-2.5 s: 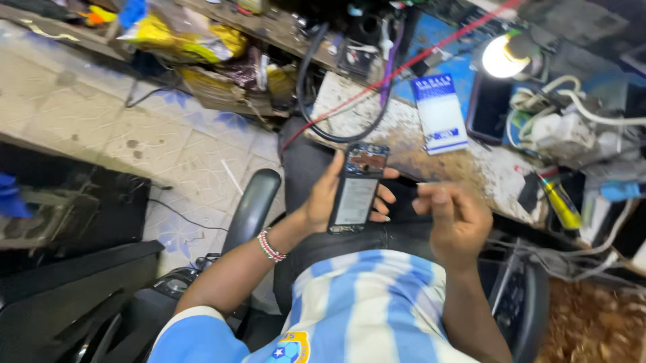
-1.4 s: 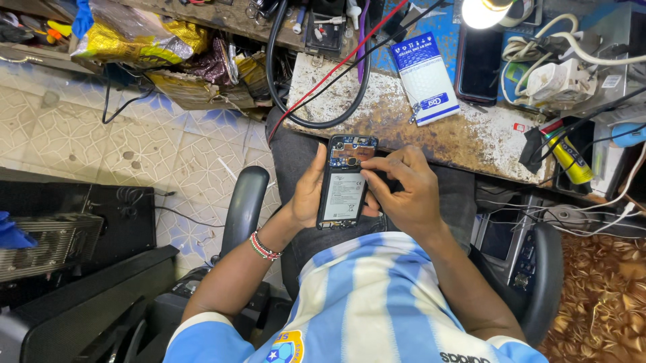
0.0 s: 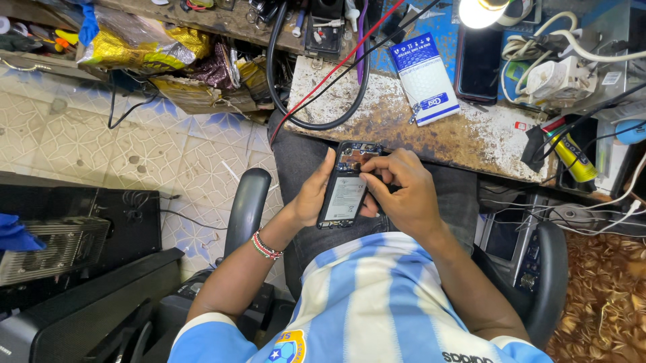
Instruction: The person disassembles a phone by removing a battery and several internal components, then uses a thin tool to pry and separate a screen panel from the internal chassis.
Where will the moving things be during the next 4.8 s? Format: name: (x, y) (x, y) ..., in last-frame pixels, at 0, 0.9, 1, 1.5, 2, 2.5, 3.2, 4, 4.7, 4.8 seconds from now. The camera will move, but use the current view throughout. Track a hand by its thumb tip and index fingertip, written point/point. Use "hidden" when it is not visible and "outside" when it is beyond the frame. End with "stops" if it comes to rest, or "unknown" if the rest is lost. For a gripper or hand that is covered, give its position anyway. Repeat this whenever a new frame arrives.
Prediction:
left hand: (332, 158)/(376, 171) (334, 154)/(379, 170) (336, 159)/(382, 175) (328, 157)/(374, 170) (330, 159)/(372, 172) (335, 160)/(374, 174) (336, 145)/(372, 188) (340, 142)/(374, 186) stops
right hand: (364, 174)/(366, 165) (376, 161)/(369, 161) (380, 161)/(367, 170) (368, 174)/(364, 167) (366, 175)/(365, 163) (364, 173)/(364, 167) (363, 172)/(366, 168) stops

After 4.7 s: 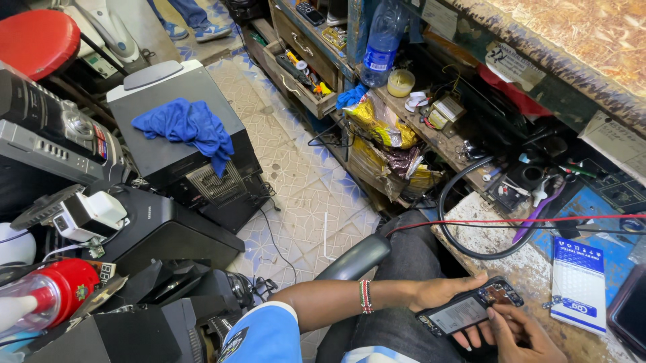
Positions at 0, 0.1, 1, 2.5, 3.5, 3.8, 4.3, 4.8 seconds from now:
right hand: (492, 306)/(495, 306) (494, 306)/(498, 303) (492, 315)/(485, 314) (493, 320)/(487, 317) (493, 314)/(493, 314) stops

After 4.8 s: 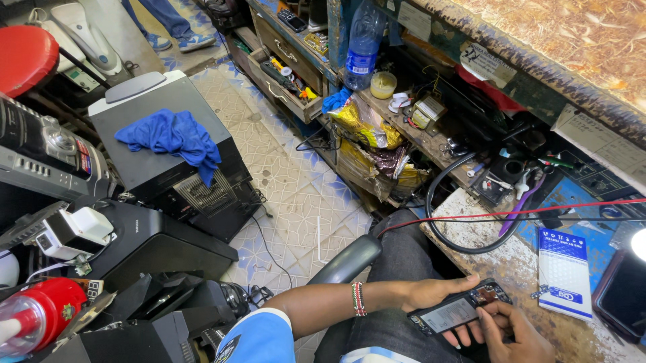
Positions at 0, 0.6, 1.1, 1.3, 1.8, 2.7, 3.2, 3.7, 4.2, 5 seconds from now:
opened black smartphone: (460, 309) (460, 300) (460, 296) (459, 290) (452, 267) (452, 267) (451, 266) (451, 267) (452, 274) (450, 275)
flat phone battery: (449, 315) (450, 309) (451, 305) (452, 300) (447, 279) (447, 279) (446, 278) (450, 277) (449, 285) (447, 285)
thin metal pry tool: hidden hidden hidden hidden (611, 329) (611, 329) (611, 329) (611, 329) (611, 329) (593, 330)
left hand: (478, 275)/(483, 331) (471, 265)/(485, 318) (465, 259)/(491, 310) (453, 248)/(504, 291) (435, 228)/(494, 265) (436, 230)/(495, 266) (434, 229)/(492, 264) (437, 230)/(490, 264) (444, 236)/(489, 275) (441, 236)/(484, 274)
right hand: (483, 308)/(486, 309) (482, 304)/(490, 294) (483, 317)/(486, 300) (499, 323)/(504, 310) (483, 315)/(487, 308) (478, 309)/(479, 302) (479, 303)/(482, 297) (462, 300)/(469, 291) (537, 324)/(540, 317) (592, 335)/(602, 337)

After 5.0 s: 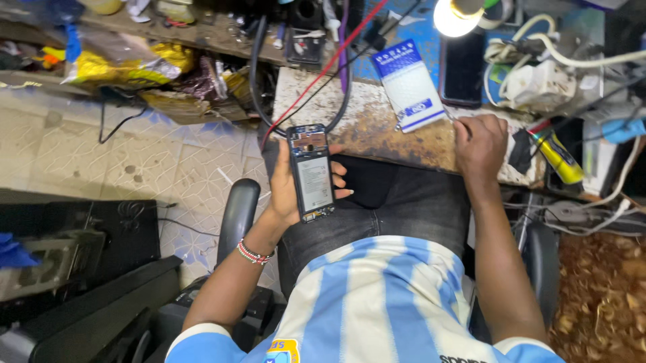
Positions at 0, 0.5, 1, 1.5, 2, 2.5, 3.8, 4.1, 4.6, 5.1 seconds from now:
opened black smartphone: (312, 172) (309, 171) (310, 171) (300, 169) (304, 170) (299, 169) (300, 170) (303, 171) stops
flat phone battery: (315, 184) (312, 183) (314, 182) (304, 177) (306, 181) (303, 179) (304, 176) (304, 177) (318, 169) (340, 178)
thin metal pry tool: (451, 118) (470, 131) (491, 157) (334, 204) (327, 209) (321, 206) (319, 208) (327, 210) (345, 203) (357, 213)
left hand: (279, 144)/(341, 147) (277, 142)/(340, 145) (278, 142)/(341, 147) (266, 141)/(327, 142) (276, 143)/(334, 144) (270, 142)/(324, 143) (265, 140)/(322, 141) (266, 141)/(325, 144) (273, 141)/(327, 144) (293, 150)/(337, 150)
right hand: (452, 123)/(459, 118) (495, 141)/(501, 144) (480, 134)/(482, 137) (355, 216)/(341, 202) (351, 215)/(336, 209) (343, 214)/(332, 205) (325, 214)/(324, 206) (328, 214)/(327, 208) (341, 205)/(341, 194) (351, 201)/(353, 193)

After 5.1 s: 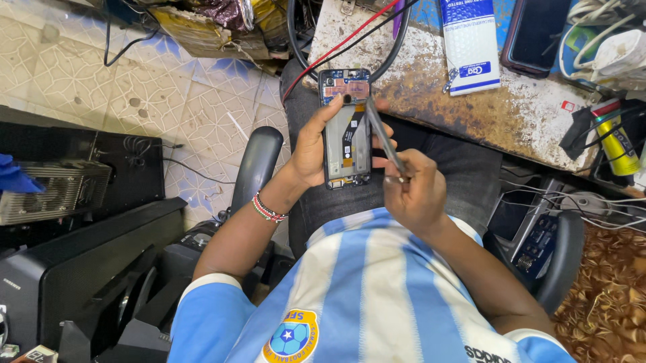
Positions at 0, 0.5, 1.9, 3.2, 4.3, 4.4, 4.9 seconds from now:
opened black smartphone: (346, 129) (350, 131) (351, 136) (356, 142) (351, 134) (348, 134) (354, 139)
flat phone battery: (385, 138) (499, 111) (428, 105) (432, 109) stops
thin metal pry tool: (398, 179) (533, 137) hidden hidden hidden hidden hidden
blue and white packet: (470, 43) (470, 43) (447, 43) stops
left hand: (339, 98)/(388, 105) (322, 92)/(396, 113) (327, 94)/(396, 115) (332, 116)/(384, 125) (329, 98)/(385, 111) (326, 95)/(383, 109) (333, 114)/(383, 110)
right hand: (393, 165)/(396, 157) (503, 139)/(504, 128) (443, 116)/(428, 130) (378, 122)/(386, 108) (376, 136)/(375, 139) (373, 143)/(372, 144) (373, 135)/(378, 122)

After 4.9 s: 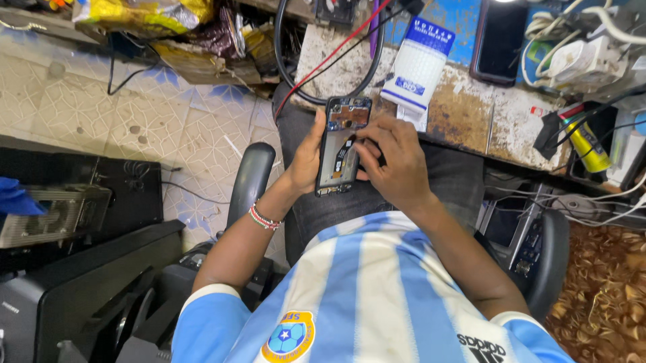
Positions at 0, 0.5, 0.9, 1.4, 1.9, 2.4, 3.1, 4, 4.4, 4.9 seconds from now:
opened black smartphone: (341, 146) (336, 143) (336, 140) (326, 131) (328, 128) (345, 132) (344, 132) (341, 151) (349, 160) (358, 170)
left hand: (320, 124)/(366, 119) (307, 109)/(372, 120) (306, 106)/(374, 118) (291, 97)/(363, 105) (293, 93)/(362, 99) (348, 117)/(345, 111) (307, 105)/(362, 109) (323, 121)/(372, 138) (341, 116)/(378, 158) (369, 127)/(383, 171)
right hand: (357, 141)/(362, 129) (359, 160)/(358, 161) (354, 184)/(354, 186) (378, 169)/(381, 154) (343, 169)/(343, 156) (347, 169)/(353, 145) (365, 160)/(349, 149) (368, 125)/(370, 103) (374, 127)/(380, 113) (385, 144)/(388, 132)

